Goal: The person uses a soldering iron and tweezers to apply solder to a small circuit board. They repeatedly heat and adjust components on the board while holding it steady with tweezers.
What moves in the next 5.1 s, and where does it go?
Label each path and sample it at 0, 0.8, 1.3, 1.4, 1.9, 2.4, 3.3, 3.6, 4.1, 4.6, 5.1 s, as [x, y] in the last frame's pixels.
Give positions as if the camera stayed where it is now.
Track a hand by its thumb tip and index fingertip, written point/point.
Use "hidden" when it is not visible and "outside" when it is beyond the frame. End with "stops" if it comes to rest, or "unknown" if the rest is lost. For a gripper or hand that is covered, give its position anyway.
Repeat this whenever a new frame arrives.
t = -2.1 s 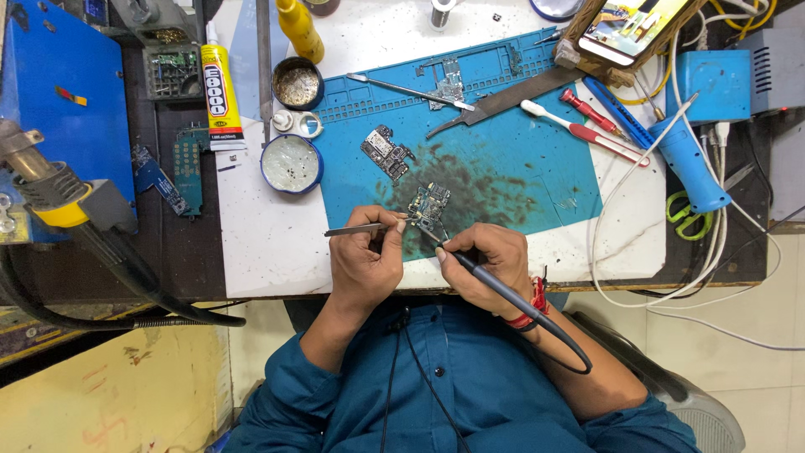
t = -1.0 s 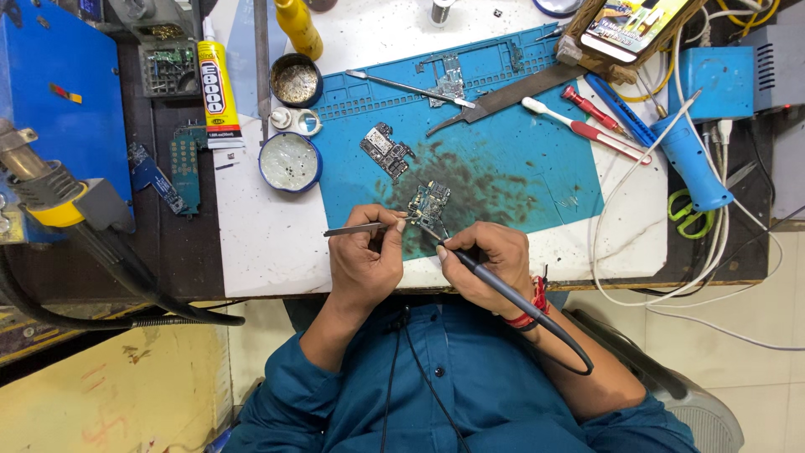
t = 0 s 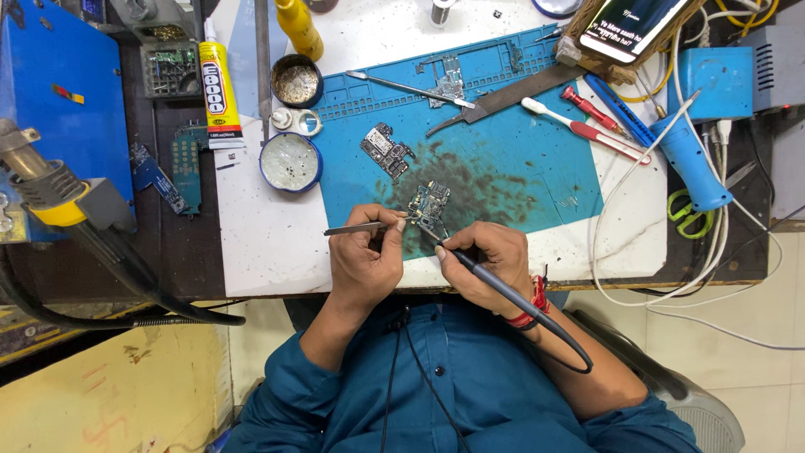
dark grey soldering iron: [485, 277] [485, 276] [484, 275] [484, 275] [485, 277] [498, 272] [496, 270] [471, 258] [464, 251] [506, 265] [500, 282]
left hand: [399, 221]/[393, 218] [398, 221]/[392, 218] [400, 221]/[393, 219] [400, 221]/[393, 219] [400, 221]/[393, 219] [400, 221]/[392, 219] [405, 222]/[400, 216] [405, 225]/[400, 220] [407, 226]/[402, 222] [410, 229]/[405, 227] [411, 231]/[407, 229]
right hand: [442, 250]/[452, 247] [443, 249]/[453, 246] [442, 249]/[452, 246] [441, 249]/[451, 247] [441, 251]/[451, 247] [459, 242]/[467, 240] [456, 241]/[462, 226] [448, 240]/[449, 210] [443, 230]/[430, 196] [474, 240]/[480, 220] [458, 253]/[469, 249]

